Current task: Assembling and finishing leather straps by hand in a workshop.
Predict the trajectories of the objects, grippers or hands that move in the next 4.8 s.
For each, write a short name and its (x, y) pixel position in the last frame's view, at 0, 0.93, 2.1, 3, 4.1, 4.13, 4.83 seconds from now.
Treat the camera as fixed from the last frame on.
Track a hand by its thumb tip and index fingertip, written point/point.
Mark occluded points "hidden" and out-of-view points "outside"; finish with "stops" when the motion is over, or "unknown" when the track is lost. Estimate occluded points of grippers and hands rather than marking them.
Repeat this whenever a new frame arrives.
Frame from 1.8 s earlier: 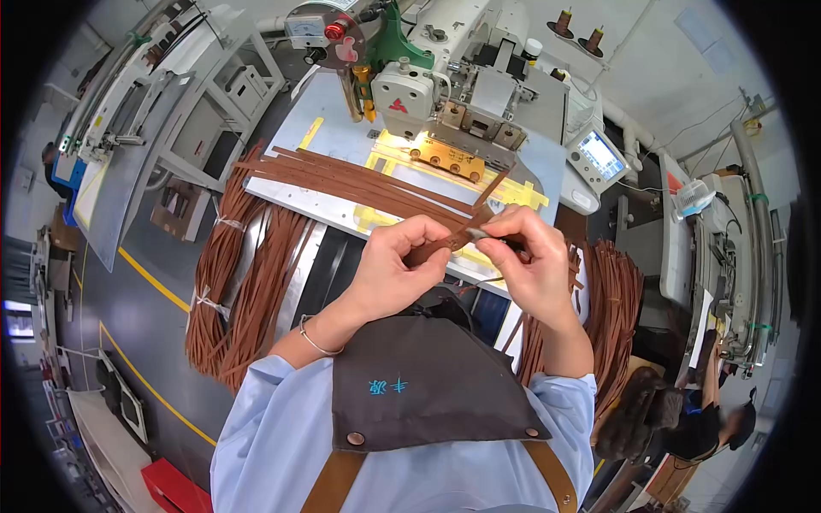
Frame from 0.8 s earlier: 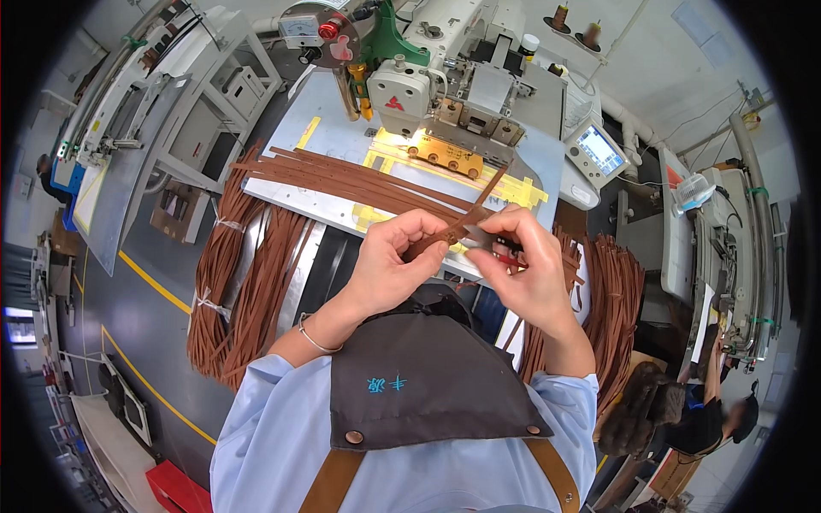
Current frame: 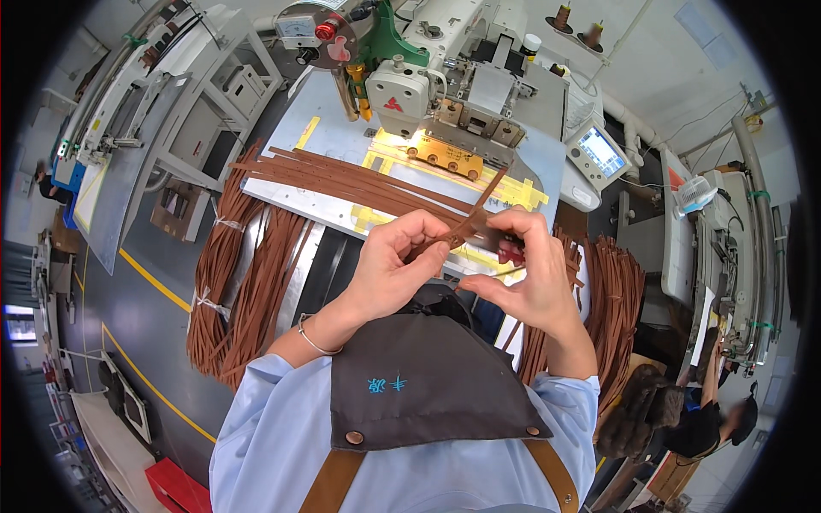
brown leather strap: (459, 232) (465, 236) (462, 238) (459, 235) (456, 247) stops
small thread snips: (502, 244) (478, 247) (473, 249) (475, 247) (494, 249) (495, 249) (502, 252)
right hand: (472, 261)/(496, 231) (481, 258)/(498, 245) (475, 261)/(495, 247) (464, 261)/(486, 244) (460, 262)/(462, 239) (461, 261)/(463, 239) (474, 260)/(475, 238)

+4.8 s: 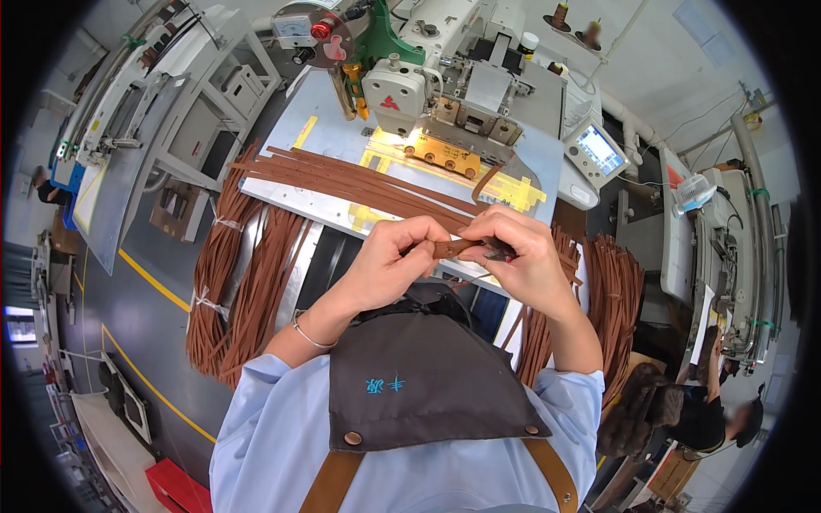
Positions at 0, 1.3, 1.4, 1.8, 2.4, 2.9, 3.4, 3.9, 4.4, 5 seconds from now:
small thread snips: (496, 249) (516, 242) (524, 242) (488, 247) (480, 252) (505, 256) (479, 251) (486, 254) stops
left hand: (434, 247)/(442, 251) (442, 257)/(442, 247) (440, 256)/(440, 247) (442, 257)/(444, 246) (436, 261)/(434, 255) (435, 261)/(436, 254) (439, 263)/(438, 255) (442, 267)/(441, 261) (443, 258)/(446, 252) (447, 259)/(447, 254)
right hand: (469, 257)/(469, 235) (492, 236)/(501, 221) (497, 231)/(508, 216) (473, 261)/(486, 236) (466, 259)/(484, 248) (471, 266)/(488, 253) (465, 261)/(481, 247) (469, 263)/(487, 251) (472, 260)/(489, 241) (473, 257)/(492, 246)

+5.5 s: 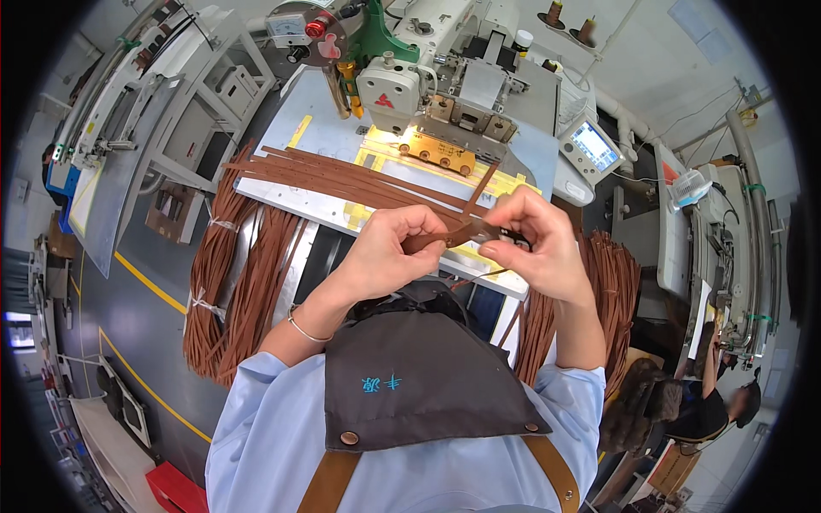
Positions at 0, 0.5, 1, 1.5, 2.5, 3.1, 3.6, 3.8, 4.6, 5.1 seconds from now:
brown leather strap: (455, 235) (450, 243) (439, 244) (440, 245) (456, 232) (456, 248) (459, 244) (463, 244) (459, 244) (446, 235)
small thread snips: (500, 235) (495, 238) (481, 249) (473, 249) (492, 259) (496, 248) (496, 257) (498, 259) (494, 256) (489, 269)
right hand: (480, 257)/(488, 236) (459, 252)/(459, 236) (466, 259)/(482, 238) (465, 258)/(484, 248) (475, 235)/(478, 228) (473, 242)/(479, 245) (469, 260)/(474, 253) (470, 262)/(476, 254) (471, 262)/(476, 253) (468, 236)/(466, 220)

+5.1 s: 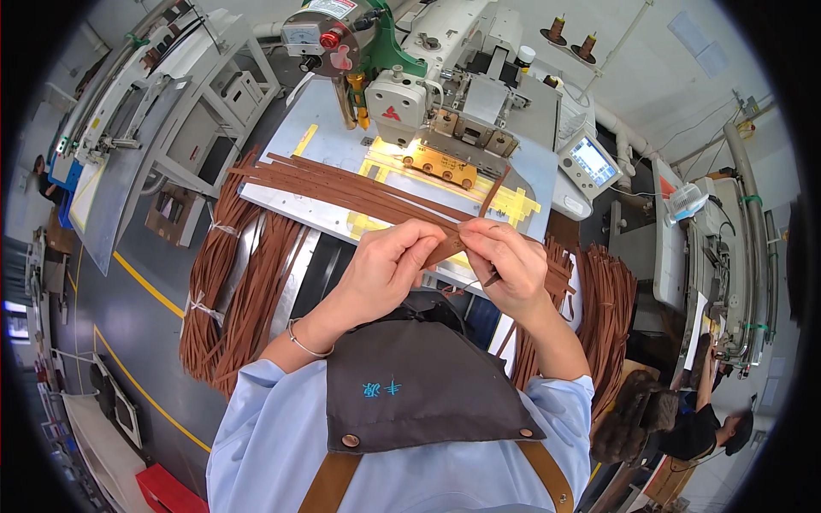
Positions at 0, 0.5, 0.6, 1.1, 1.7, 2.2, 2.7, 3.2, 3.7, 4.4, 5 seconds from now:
small thread snips: (491, 278) (483, 278) (484, 278) (481, 278) (483, 278) (485, 277) (480, 281) (472, 285) (468, 291) (496, 275) (497, 271)
left hand: (436, 250)/(439, 246) (425, 249)/(428, 241) (425, 249)/(423, 241) (433, 247)/(436, 240) (447, 254)/(443, 240) (442, 250)/(433, 249) (403, 232)/(402, 231) (427, 259)/(429, 252) (422, 256)/(422, 255) (424, 275)/(412, 243) (424, 270)/(419, 264)
right hand: (471, 247)/(470, 231) (475, 246)/(471, 230) (477, 247)/(473, 229) (476, 246)/(470, 229) (478, 246)/(475, 230) (477, 242)/(478, 228) (469, 244)/(472, 237) (463, 249)/(464, 239) (461, 254)/(464, 246) (480, 237)/(485, 231) (483, 235)/(486, 229)

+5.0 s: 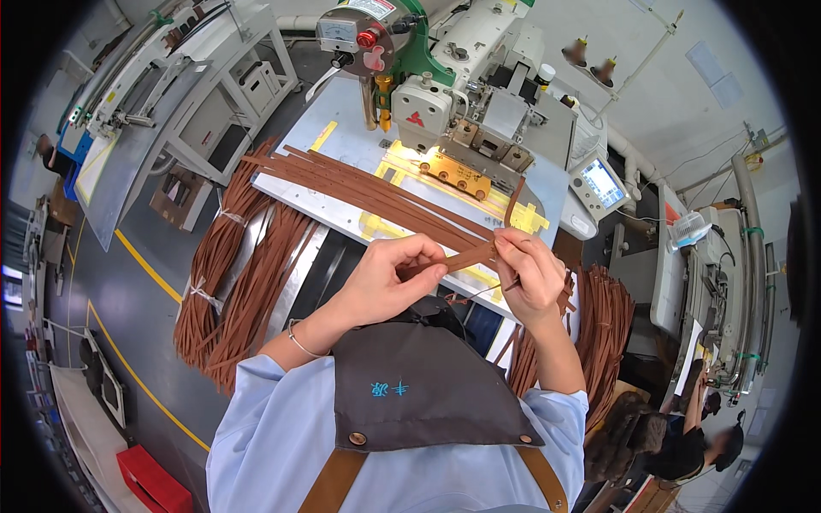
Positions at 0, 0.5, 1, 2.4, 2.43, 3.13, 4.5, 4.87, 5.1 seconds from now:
brown leather strap: (472, 255) (466, 254) (457, 252) (465, 241) (466, 241) (460, 240) (449, 261) (455, 254) (458, 256)
small thread snips: (512, 281) (505, 278) (506, 282) (498, 274) (496, 274) (494, 263) (504, 261) (504, 271) (500, 265)
left hand: (442, 275)/(437, 268) (432, 265)/(438, 270) (435, 272)/(445, 260) (443, 269)/(456, 252) (443, 269)/(456, 252) (443, 265)/(456, 244) (432, 272)/(440, 266) (441, 269)/(444, 263) (446, 270)/(453, 263)
right hand: (501, 246)/(506, 240) (494, 248)/(496, 237) (478, 270)/(477, 243) (490, 281)/(499, 257) (485, 284)/(495, 260) (479, 275)/(495, 252) (457, 263)/(462, 258) (464, 267)/(470, 245) (467, 266)/(467, 252)

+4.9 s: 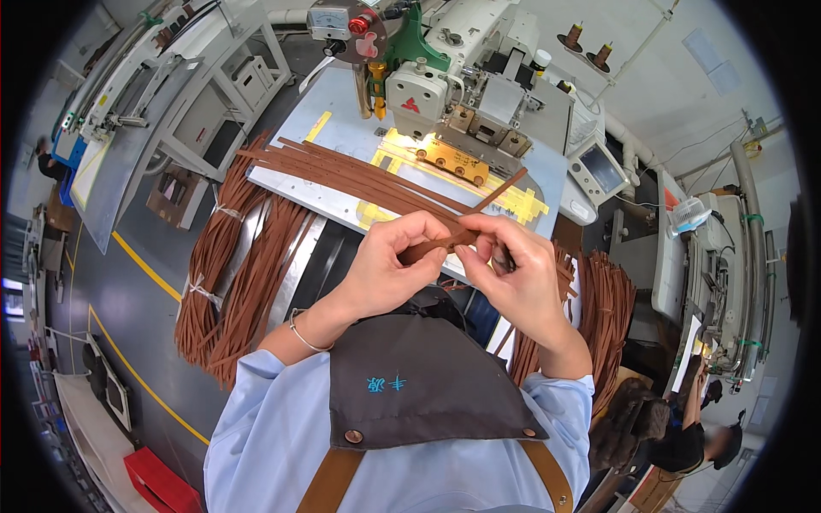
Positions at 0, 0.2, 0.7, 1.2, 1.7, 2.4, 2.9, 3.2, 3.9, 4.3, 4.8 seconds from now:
brown leather strap: (455, 239) (458, 241) (464, 235) (461, 233) (462, 229) (463, 236) (467, 238) (469, 235) (476, 241) (476, 241) (480, 231)
small thread snips: (505, 255) (501, 249) (508, 234) (487, 254) (480, 251) (490, 257) (496, 257) (499, 258) (519, 244) (518, 241) (523, 239)
left hand: (441, 255)/(444, 248) (447, 256)/(453, 249) (449, 248)/(453, 244) (449, 247)/(455, 241) (448, 249)/(452, 243) (452, 254)/(458, 245) (455, 256)/(462, 249) (460, 253)/(465, 247) (466, 251)/(476, 246) (467, 249)/(477, 245) (464, 245)/(475, 236)
right hand: (465, 252)/(470, 229) (468, 251)/(468, 237) (484, 240)/(502, 208) (480, 267)/(491, 244) (473, 261)/(483, 243) (475, 263)/(489, 245) (480, 262)/(487, 249) (485, 262)/(495, 245) (483, 248)/(479, 232) (487, 245)/(479, 237) (493, 239)/(492, 218)

